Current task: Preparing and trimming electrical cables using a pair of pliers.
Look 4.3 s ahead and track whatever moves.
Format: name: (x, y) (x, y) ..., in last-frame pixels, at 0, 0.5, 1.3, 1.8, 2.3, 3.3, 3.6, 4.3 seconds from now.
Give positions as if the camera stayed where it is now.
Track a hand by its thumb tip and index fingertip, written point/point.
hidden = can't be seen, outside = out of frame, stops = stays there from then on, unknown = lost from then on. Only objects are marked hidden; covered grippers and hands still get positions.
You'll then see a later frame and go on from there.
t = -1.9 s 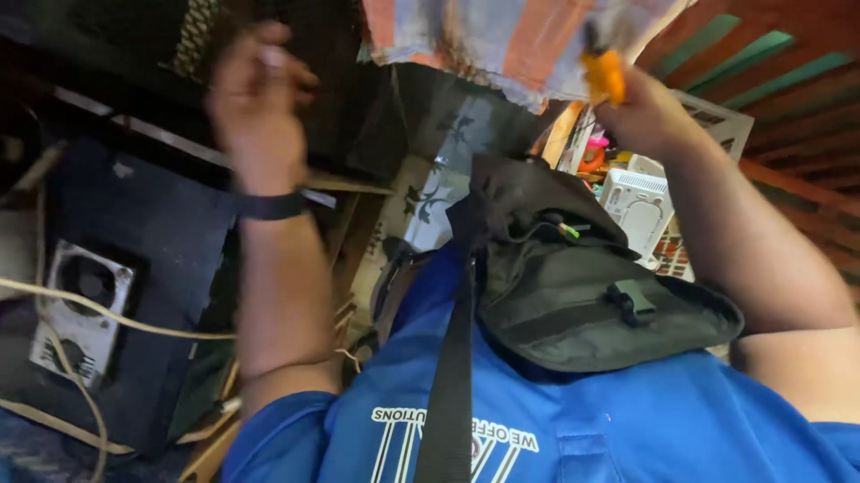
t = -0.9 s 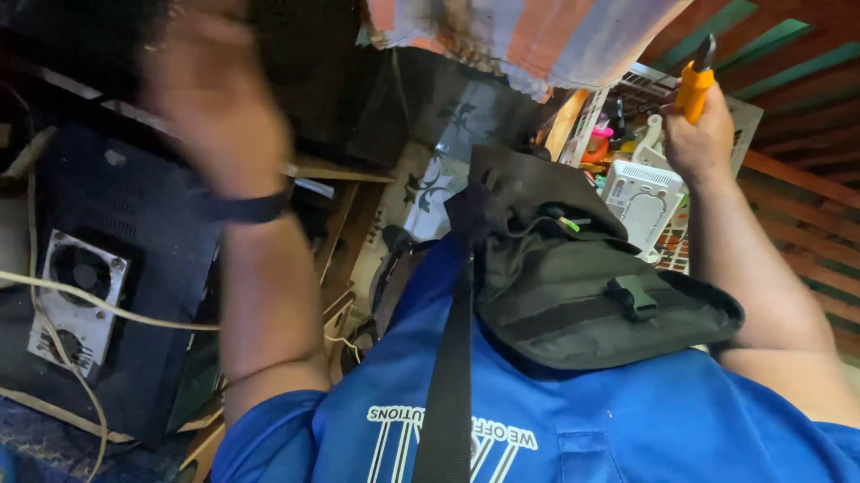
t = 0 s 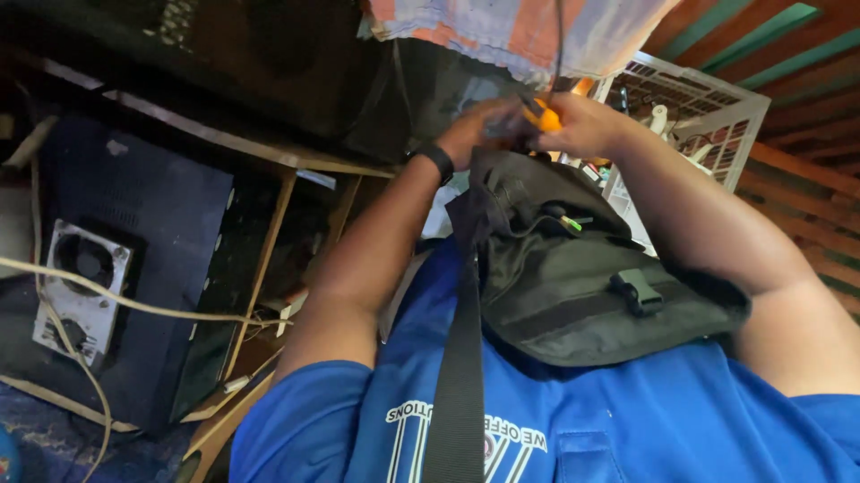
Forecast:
orange-handled cutting pliers: (544, 118) (517, 125) outside (573, 43) (647, 144) (511, 150) (490, 167) (497, 176)
thin black cable: (556, 78) (531, 72) (516, 103) (345, 179) (400, 188) (428, 174) (433, 170) (446, 179)
left hand: (505, 139)/(509, 103) (484, 150)/(498, 150) (358, 222)/(363, 212) (179, 209)/(148, 197) (312, 220)/(320, 199) (429, 192)/(432, 187) (429, 188)/(432, 171) (447, 191)/(444, 186)
right hand: (537, 145)/(519, 118) (512, 161)/(493, 146) outside (559, 41)/(558, 35) (631, 167)/(627, 146) (540, 185)/(507, 141) (524, 200)/(497, 167) (529, 206)/(505, 168)

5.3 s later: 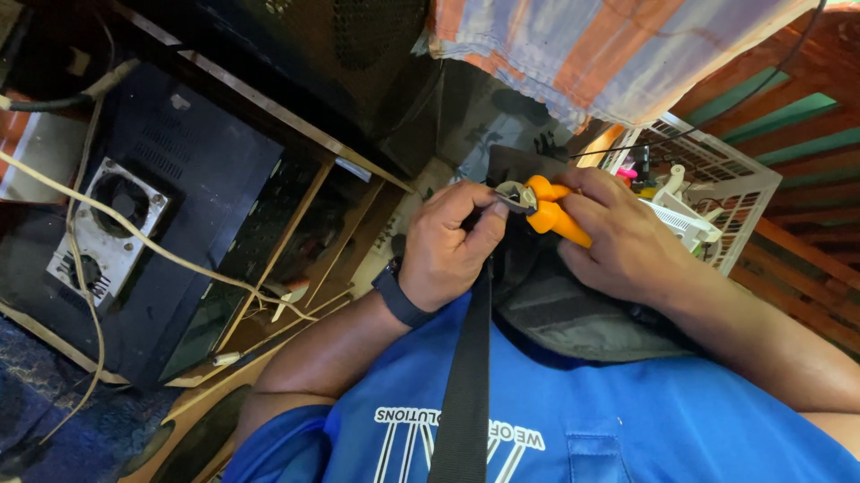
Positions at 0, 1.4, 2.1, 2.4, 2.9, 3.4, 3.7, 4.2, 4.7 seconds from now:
orange-handled cutting pliers: (543, 207) (596, 212) (601, 218) (599, 220) (599, 218) (596, 217) (578, 200) (556, 208) (570, 194)
thin black cable: (500, 196) (522, 213) (531, 220) (532, 222) (532, 223) (526, 218) (505, 197) (502, 207) (508, 186)
left hand: (502, 209)/(497, 204) (520, 219)/(520, 203) (525, 229)/(527, 213) (524, 229)/(529, 215) (524, 230)/(527, 216) (521, 223)/(520, 212) (499, 209)/(501, 200) (509, 212)/(507, 214) (499, 202)/(504, 187)
right hand: (564, 245)/(556, 201) (662, 232)/(623, 205) (670, 238)/(623, 207) (666, 250)/(621, 209) (672, 239)/(621, 205) (659, 251)/(626, 214) (621, 247)/(600, 208) (594, 246)/(578, 209) (601, 237)/(592, 196)

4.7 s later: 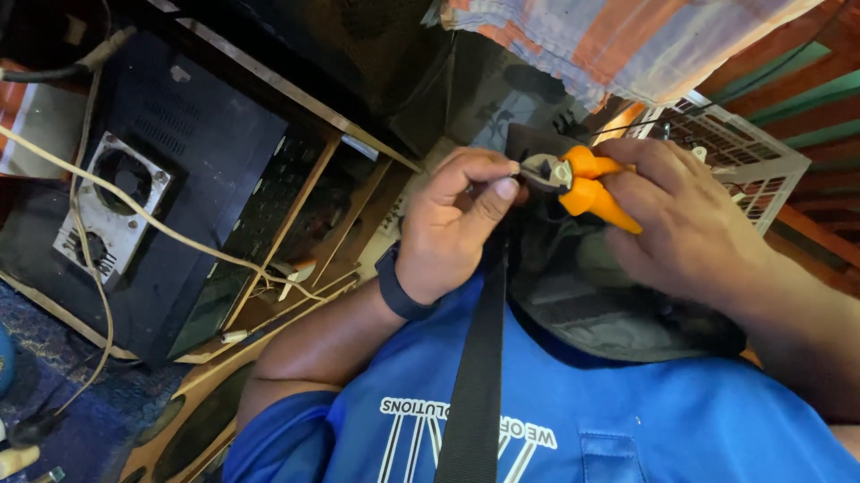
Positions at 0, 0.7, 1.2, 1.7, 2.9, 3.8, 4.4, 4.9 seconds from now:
orange-handled cutting pliers: (582, 182) (603, 181) (674, 205) (665, 209) (650, 207) (633, 202) (602, 189) (600, 189)
thin black cable: (517, 173) (523, 180) (559, 186) (559, 196) (543, 195) (528, 190) (531, 166) (532, 168)
left hand: (508, 190)/(513, 174) (518, 190)/(515, 177) (547, 196)/(552, 175) (551, 204)/(557, 184) (532, 203)/(527, 191) (526, 201)/(529, 178) (531, 188)/(530, 181) (531, 191)/(530, 191)
right hand: (613, 227)/(605, 184) (655, 219)/(641, 186) (717, 253)/(658, 227) (723, 251)/(648, 230) (705, 245)/(651, 217) (684, 255)/(645, 208) (629, 236)/(624, 200) (626, 237)/(619, 195)

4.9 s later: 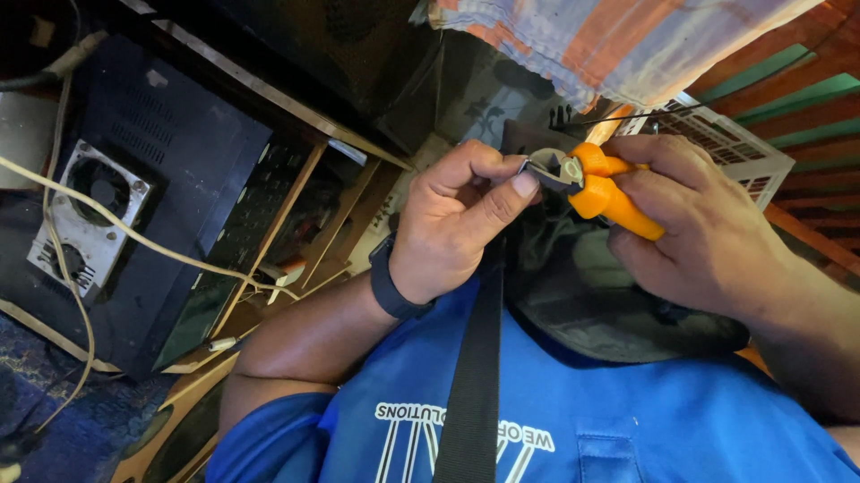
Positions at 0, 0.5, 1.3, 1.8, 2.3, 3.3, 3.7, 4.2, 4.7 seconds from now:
orange-handled cutting pliers: (593, 184) (590, 201) (574, 217) (565, 206) (592, 183) (598, 68) (542, 73) (574, 65) (562, 73)
thin black cable: (524, 164) (521, 176) (527, 176) (519, 159) (472, 121) (503, 126) (516, 134) (520, 145) (551, 133)
left hand: (524, 187)/(523, 186) (521, 191)/(523, 160) (521, 181)/(520, 171) (512, 178)/(506, 173) (398, 126)/(396, 114) (435, 78)/(427, 67) (468, 103)/(456, 105) (476, 113)/(461, 116) (530, 155)/(550, 111)
right hand: (619, 232)/(613, 190) (620, 244)/(602, 201) (608, 275)/(562, 247) (595, 265)/(569, 252) (604, 251)/(594, 229) (586, 129)/(634, 53) (536, 149)/(538, 114) (539, 159)/(551, 139) (533, 150)/(545, 136)

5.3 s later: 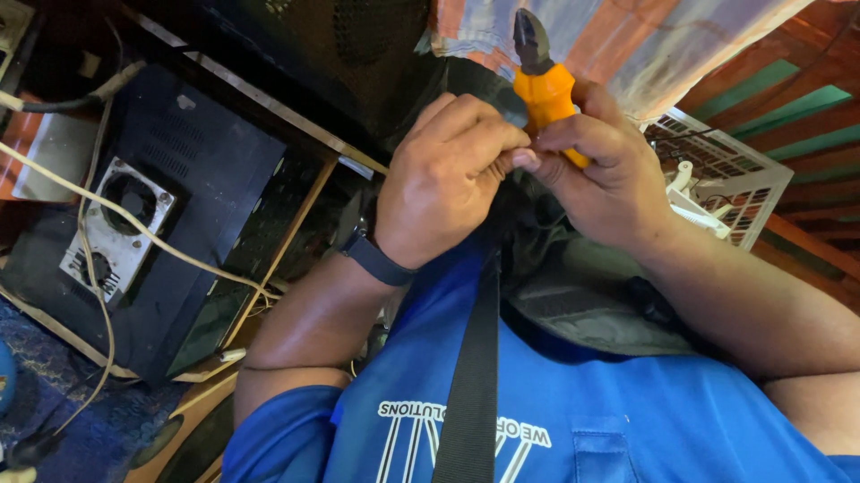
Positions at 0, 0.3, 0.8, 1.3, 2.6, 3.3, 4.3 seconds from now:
thin black cable: (531, 145) (530, 145) (518, 144) (517, 145) (518, 139) (496, 132) (526, 112)
left hand: (529, 152)/(522, 146) (525, 159)/(520, 147) (496, 129)/(483, 124) (489, 121)/(479, 119) (507, 159)/(500, 138) (495, 134)/(485, 132) (504, 128)/(509, 120)
right hand: (516, 166)/(539, 148) (521, 163)/(538, 145) (518, 171)/(527, 153) (527, 165)/(535, 154) (540, 140)/(541, 130) (543, 149)/(543, 139) (538, 140)/(540, 141)

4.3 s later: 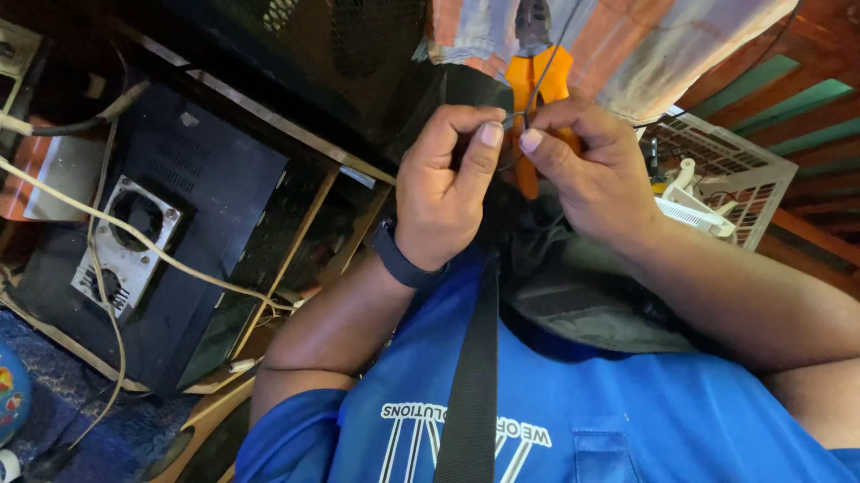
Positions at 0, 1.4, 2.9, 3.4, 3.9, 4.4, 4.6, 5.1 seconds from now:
orange-handled cutting pliers: (539, 83) (572, 98) (551, 208) stops
thin black cable: (516, 117) (468, 109) (495, 201) (502, 202) (502, 201) stops
left hand: (495, 133)/(500, 125) (461, 136)/(466, 122) (490, 196)/(483, 187) (492, 198)/(492, 189) (477, 201)/(492, 185) (477, 199)/(486, 185) (481, 202)/(484, 187) (501, 198)/(490, 186)
right hand: (530, 143)/(531, 144) (576, 155)/(573, 89) (551, 246)/(536, 219) (566, 245)/(543, 213) (567, 249)/(533, 195) (563, 244)/(526, 192) (560, 241)/(527, 192) (551, 234)/(537, 212)

